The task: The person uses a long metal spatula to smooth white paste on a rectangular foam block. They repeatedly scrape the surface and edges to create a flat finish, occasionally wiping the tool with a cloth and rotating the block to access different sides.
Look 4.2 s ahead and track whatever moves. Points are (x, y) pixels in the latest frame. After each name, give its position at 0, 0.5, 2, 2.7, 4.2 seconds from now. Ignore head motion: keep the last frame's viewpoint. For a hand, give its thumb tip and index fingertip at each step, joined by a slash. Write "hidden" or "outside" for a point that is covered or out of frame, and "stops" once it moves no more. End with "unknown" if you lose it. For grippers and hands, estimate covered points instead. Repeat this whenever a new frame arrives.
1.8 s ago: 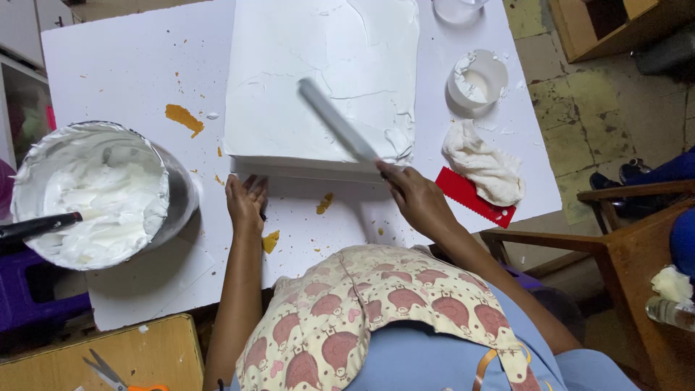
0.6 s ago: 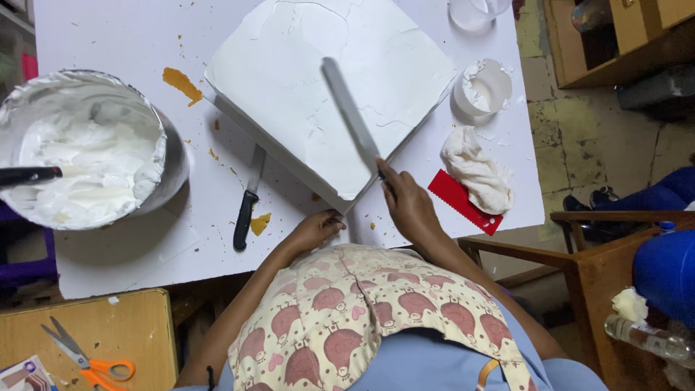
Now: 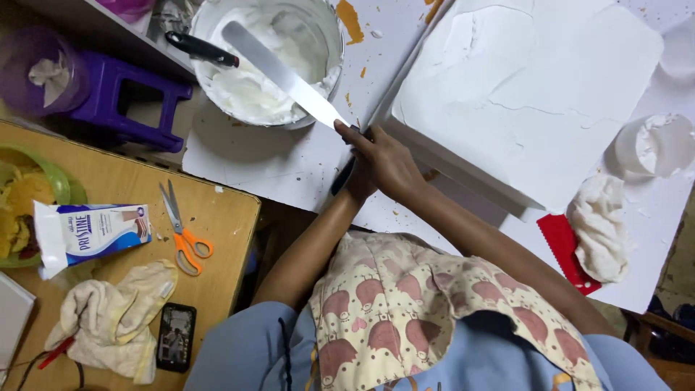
long metal spatula with black handle: (299, 89) (534, 130) (608, 152) (647, 175) (444, 123)
white frosted square block: (527, 92) (501, 90) (490, 80) (494, 79) (545, 80)
left hand: (380, 142)/(378, 136) (381, 154)/(374, 134) (399, 185)/(396, 166) (421, 195)/(422, 175) (378, 140)/(403, 147)
right hand: (357, 151)/(340, 124) (539, 223)/(548, 192) (579, 237)/(596, 212) (611, 228)/(625, 208) (468, 184)/(456, 157)

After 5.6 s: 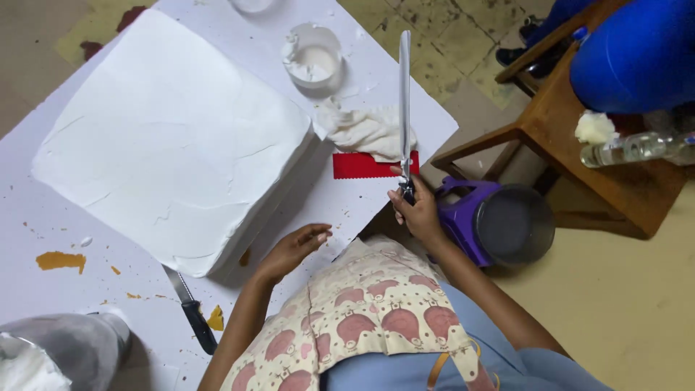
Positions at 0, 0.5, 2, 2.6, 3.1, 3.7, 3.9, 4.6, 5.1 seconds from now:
long metal spatula with black handle: (405, 125) (424, 137) (436, 181) (394, 133) (328, 125) (308, 120) (292, 124) (201, 232) (287, 130)
white frosted square block: (172, 143) (172, 143) (172, 143) (172, 143) (193, 146) (184, 145) (188, 143) (171, 135) (173, 133)
white wiping cloth: (365, 130) (379, 128) (384, 145) (353, 151) stops
left hand: (325, 235)/(331, 226) (362, 145)/(363, 133) (390, 136)/(383, 130) (290, 247)/(288, 242) (191, 289)/(222, 260) (198, 280)/(231, 258) (186, 278)/(225, 252) (214, 254)/(248, 241) (139, 293)/(174, 275)
right hand: (390, 191)/(394, 173) (426, 185)/(423, 176) (478, 214)/(471, 221) (417, 189)/(413, 166) (362, 180)/(355, 151) (343, 173)/(336, 146) (334, 180)/(326, 153) (284, 247)/(258, 231) (323, 187)/(315, 158)

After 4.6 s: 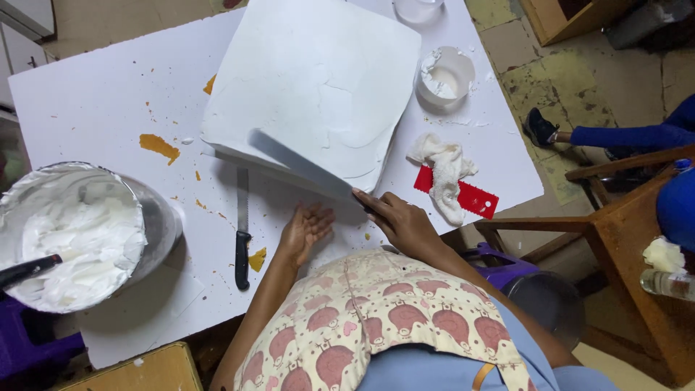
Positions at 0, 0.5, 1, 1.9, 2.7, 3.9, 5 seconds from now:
long metal spatula with black handle: (313, 172) (426, 121) (427, 112) (333, 124) (398, 120) (316, 141) (388, 112)
white frosted square block: (312, 87) (307, 87) (296, 95) (291, 97) (291, 90) (286, 107) (283, 114)
left hand: (297, 198)/(320, 203) (216, 202)/(239, 204) (244, 206)/(272, 200) (259, 208)/(282, 207) (201, 207)/(229, 200) (225, 228)/(260, 216) (249, 230)/(277, 222)
right hand: (372, 217)/(358, 193) (431, 181)/(434, 155) (435, 167)/(435, 143) (365, 178)/(357, 156) (411, 182)/(408, 156) (352, 192)/(350, 182) (407, 165)/(403, 143)

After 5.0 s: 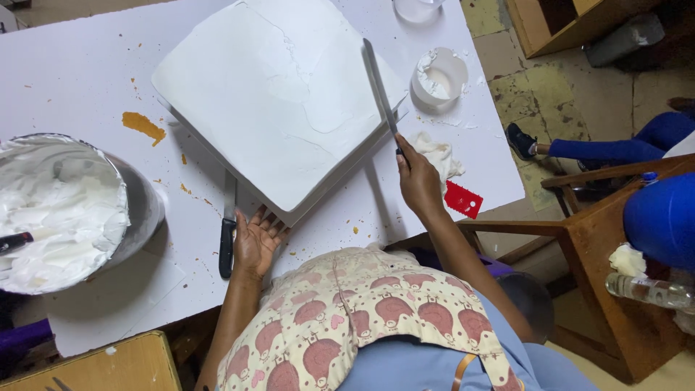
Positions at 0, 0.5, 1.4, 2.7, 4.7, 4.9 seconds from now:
long metal spatula with black handle: (386, 103) (299, 150) (407, 116) (426, 131) (398, 120) (392, 129)
white frosted square block: (279, 98) (280, 99) (283, 102) (303, 93) stops
left hand: (235, 217)/(263, 210) (277, 211)/(305, 213) (220, 211)/(244, 207) unknown
right hand: (401, 157)/(398, 135) (343, 199)/(334, 180) (416, 179)/(418, 155) (430, 190)/(430, 168) (413, 184)/(410, 159) (412, 193)/(406, 169)

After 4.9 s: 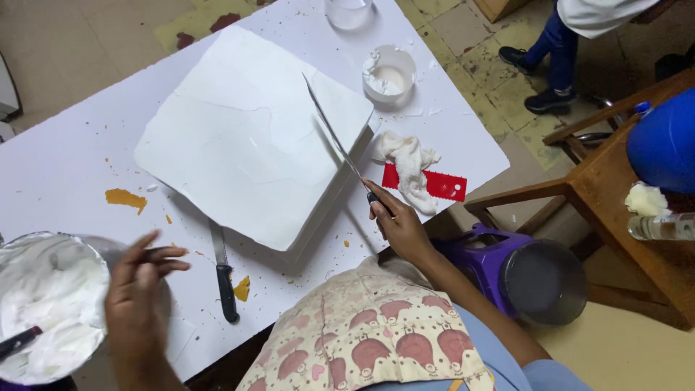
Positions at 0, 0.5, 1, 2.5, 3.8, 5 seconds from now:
long metal spatula with black handle: (339, 147) (182, 241) (60, 299) (448, 167) (405, 99) (380, 121)
left hand: (151, 266)/(154, 236) (243, 321)/(238, 314) (228, 346)/(223, 337) (418, 177)/(412, 178) (305, 254)/(311, 247) (165, 244)/(135, 202)
right hand: (375, 203)/(365, 180) (257, 259)/(236, 247) (161, 292)/(129, 288) (463, 187)/(453, 181) (427, 149)/(426, 128) (392, 167)/(386, 162)

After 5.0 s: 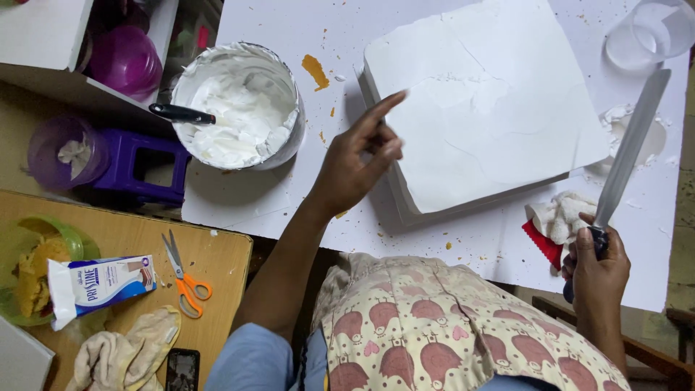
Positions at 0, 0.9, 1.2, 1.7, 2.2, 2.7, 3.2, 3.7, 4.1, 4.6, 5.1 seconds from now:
long metal spatula with black handle: (617, 179) (623, 213) (624, 215) (667, 158) (596, 121) (594, 137) (598, 138) (594, 145) (609, 137) (584, 121) (518, 129)
white frosted square block: (485, 103) (485, 103) (485, 103) (485, 103) (458, 104) (471, 100) stops
left hand: (399, 145)/(403, 94) (384, 221)/(383, 207) (413, 216)/(429, 137) (351, 187)/(366, 187) (355, 176)/(379, 182) (354, 177)/(363, 170) (354, 185)/(366, 182) (359, 184)/(371, 180) (359, 176)/(371, 177) (359, 170)/(376, 181) (362, 172)/(377, 186)
right hand: (584, 227)/(579, 217) (566, 233)/(579, 240) (573, 232)/(588, 242) (628, 229)/(652, 205) (590, 186)/(601, 164) (586, 204)/(598, 181) (589, 208)/(599, 183) (587, 211)/(599, 188) (594, 202)/(607, 179) (580, 182)/(585, 168) (534, 188)/(532, 175)

